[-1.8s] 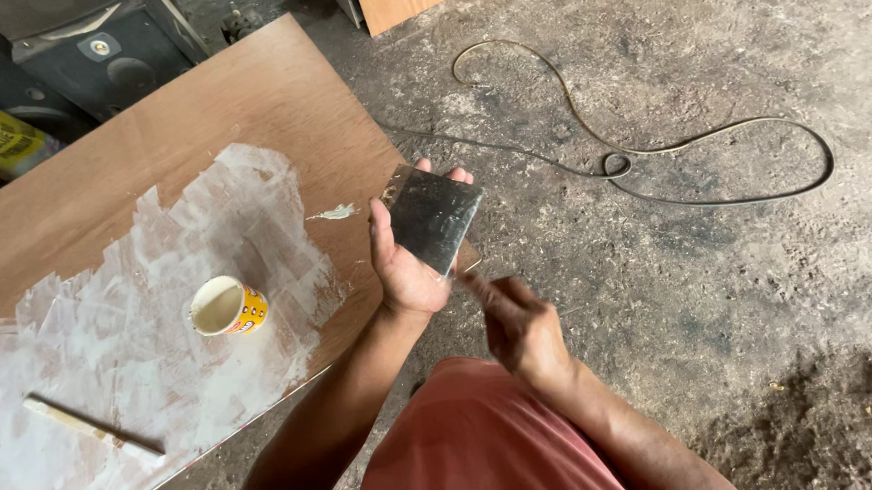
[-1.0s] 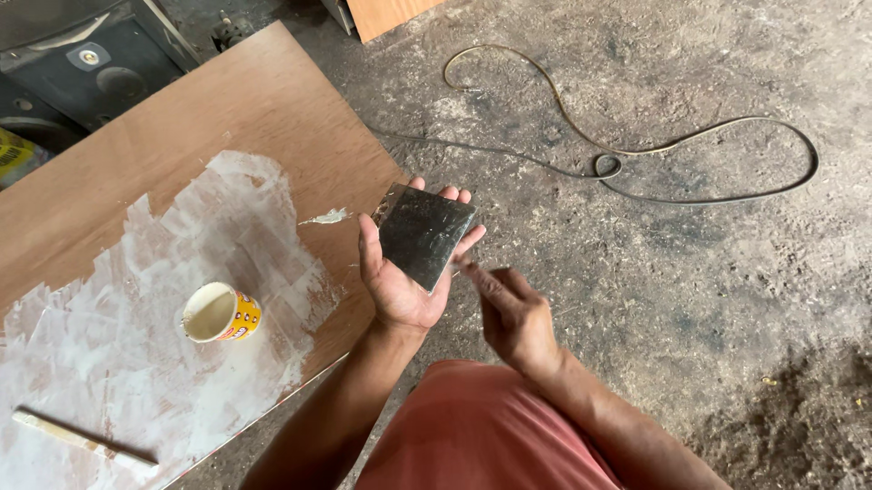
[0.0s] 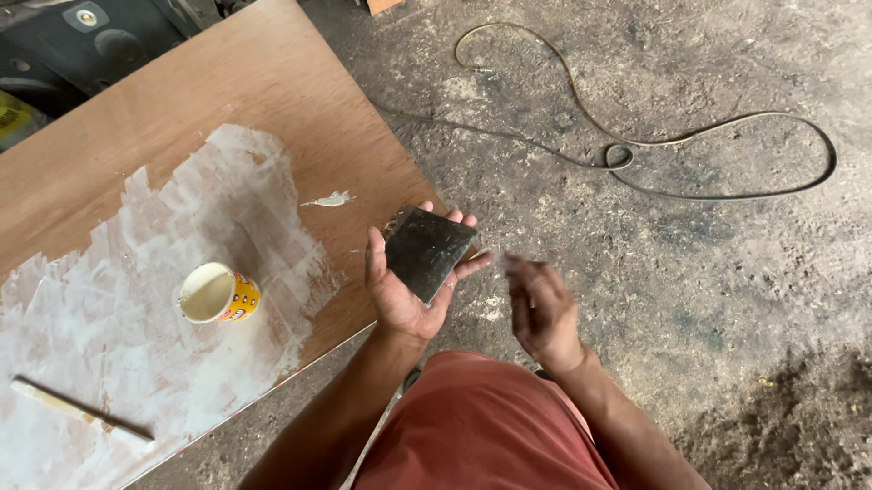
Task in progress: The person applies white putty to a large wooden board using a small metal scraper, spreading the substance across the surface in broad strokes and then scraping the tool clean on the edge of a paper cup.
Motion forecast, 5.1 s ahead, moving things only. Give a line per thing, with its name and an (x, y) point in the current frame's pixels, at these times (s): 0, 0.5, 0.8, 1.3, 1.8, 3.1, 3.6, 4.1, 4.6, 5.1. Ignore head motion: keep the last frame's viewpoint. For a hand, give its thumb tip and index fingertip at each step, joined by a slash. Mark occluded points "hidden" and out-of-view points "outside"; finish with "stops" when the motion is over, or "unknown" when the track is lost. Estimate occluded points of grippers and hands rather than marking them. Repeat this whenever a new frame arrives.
flat metal scraper: (426, 252) (392, 320) (295, 326) (454, 306) (399, 309) (384, 179) (371, 269) (326, 285) (303, 283) (237, 275)
black-handled knife: (512, 265) (587, 283) (580, 290) (467, 258) (352, 273) (260, 277) (273, 278) (289, 279) (324, 202) (314, 229)
left hand: (366, 231)/(428, 205) (378, 314)/(373, 314) (294, 342)/(294, 351) (443, 318)/(438, 310) (384, 311)/(376, 305) (325, 270)/(264, 275) (320, 302)/(285, 293) (321, 312)/(323, 313) (296, 311)/(301, 316) (244, 283)/(254, 278)
right hand: (524, 268)/(513, 254) (596, 294)/(590, 284) (594, 298)/(589, 292) (475, 256)/(472, 252) (406, 318)/(395, 300) (388, 171)/(392, 171) (374, 269)/(369, 261) (329, 243)/(328, 249) (326, 193)/(320, 203) (333, 206)/(323, 211)

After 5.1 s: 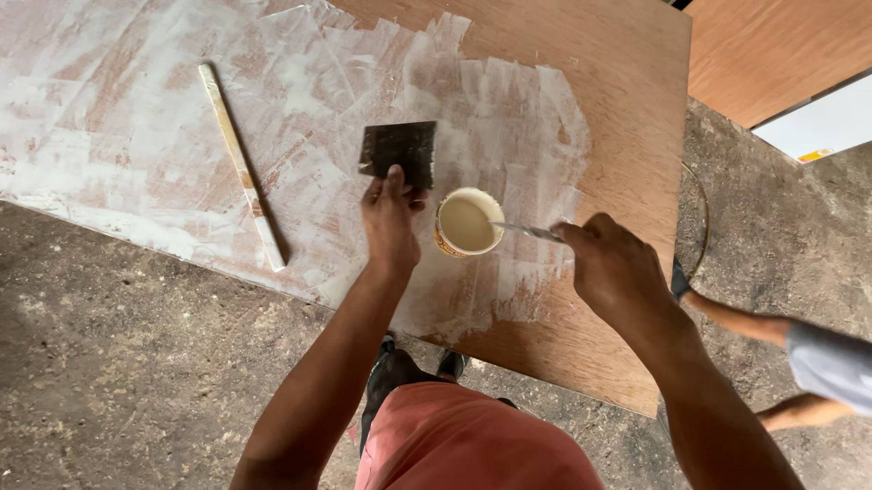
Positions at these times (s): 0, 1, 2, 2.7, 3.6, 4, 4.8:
flat metal scraper: (399, 152) (477, 135) (440, 213) (459, 328) (370, 359) (349, 358) (379, 340)
black-handled knife: (534, 233) (514, 240) (594, 213) (609, 202) (402, 145) (422, 164) (529, 144)
left hand: (397, 168)/(407, 173) (470, 157)/(477, 167) (424, 241)/(418, 278) (457, 360)/(467, 377) (358, 393)/(368, 409) (338, 389)/(351, 403) (362, 373)/(372, 385)
right hand: (584, 250)/(563, 234) (530, 239)/(539, 241) (612, 225)/(608, 224) (627, 217)/(618, 206) (430, 127)/(425, 126) (436, 152)/(439, 148) (565, 153)/(563, 155)

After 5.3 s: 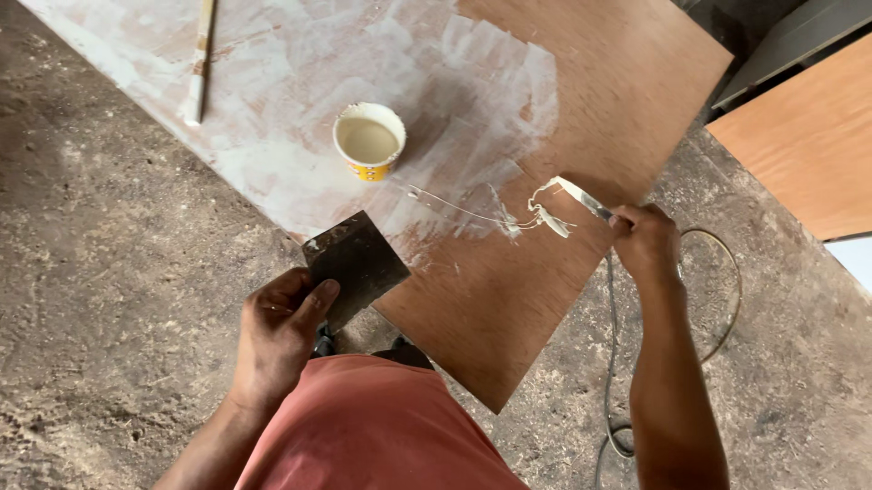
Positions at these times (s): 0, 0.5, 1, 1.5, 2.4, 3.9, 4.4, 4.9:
flat metal scraper: (356, 267) (351, 270) (352, 264) (485, 298) (582, 265) (631, 185) (465, 329) (492, 232)
black-handled knife: (593, 204) (632, 221) (403, 109) (461, 163) stops
left hand: (330, 286)/(333, 301) (328, 287)/(329, 311) (326, 283)/(330, 307) (456, 299)/(459, 285) (453, 350)/(462, 324) (444, 353)/(457, 339) (439, 350)/(454, 333) (413, 332)/(432, 319)
right hand: (619, 219)/(613, 212) (659, 248)/(653, 236) (434, 114)/(427, 103) (484, 305)/(475, 282) (593, 294)/(580, 267) (644, 200)/(640, 191) (485, 343)/(475, 311) (509, 248)/(489, 229)

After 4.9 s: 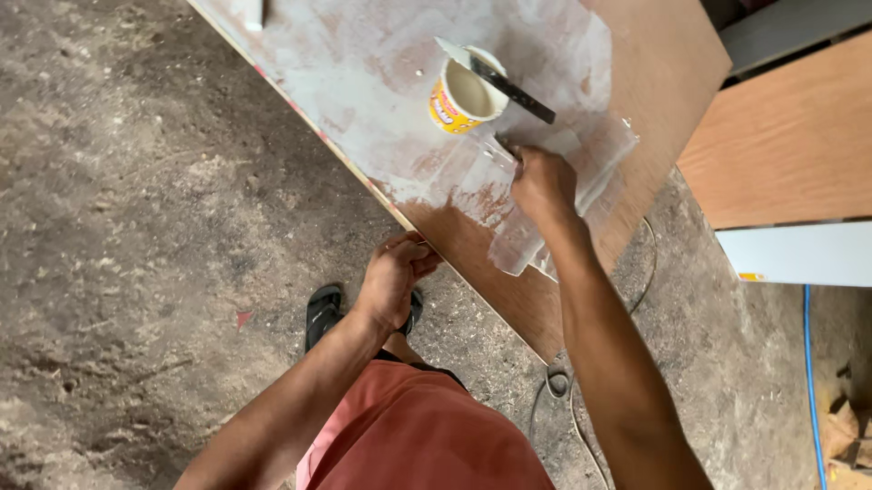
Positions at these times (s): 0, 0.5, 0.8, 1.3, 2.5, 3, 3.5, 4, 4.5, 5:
flat metal scraper: (507, 148) (557, 161) (486, 248) (517, 183) (507, 243) (647, 105) (527, 280) (485, 262) (473, 202) (523, 311)
left hand: (419, 244)/(438, 232) (421, 242)/(442, 232) (427, 246)/(446, 231) (456, 250)/(464, 239) (467, 233)/(476, 218) (471, 267)/(480, 254) (472, 246)/(492, 242) (401, 200)/(433, 201) (390, 196)/(432, 197) (377, 193)/(416, 200)
right hand: (522, 168)/(504, 144) (561, 183)/(549, 168) (518, 248)/(496, 227) (552, 186)/(542, 169) (527, 247)/(522, 219) (645, 125)/(639, 111) (545, 293)/(535, 261) (497, 272)/(485, 246) (498, 207)/(475, 194) (540, 310)/(517, 300)

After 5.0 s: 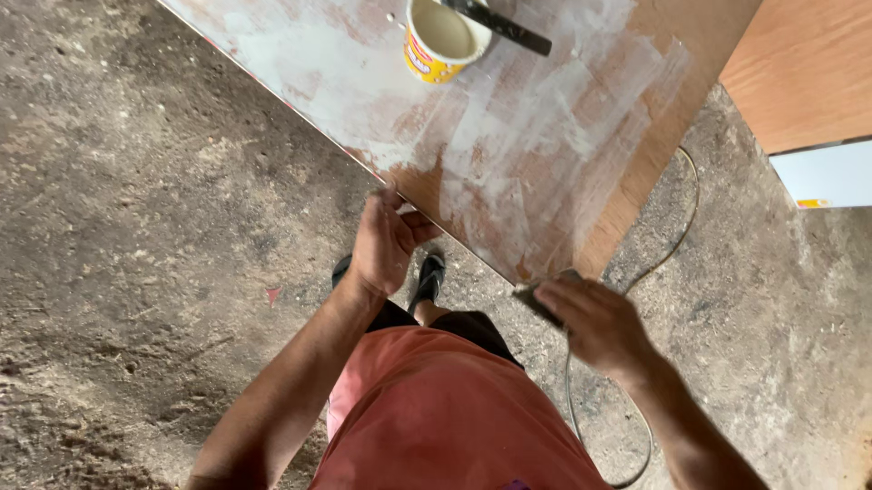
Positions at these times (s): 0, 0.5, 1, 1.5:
flat metal scraper: (545, 301) (493, 239) (367, 156) (440, 236)
left hand: (382, 188)/(425, 192) (387, 247)/(454, 230) (362, 255)/(426, 236) (315, 262)/(397, 234)
right hand: (563, 298)/(538, 289) (509, 250)/(483, 245) (397, 139)/(368, 150) (473, 236)/(436, 243)

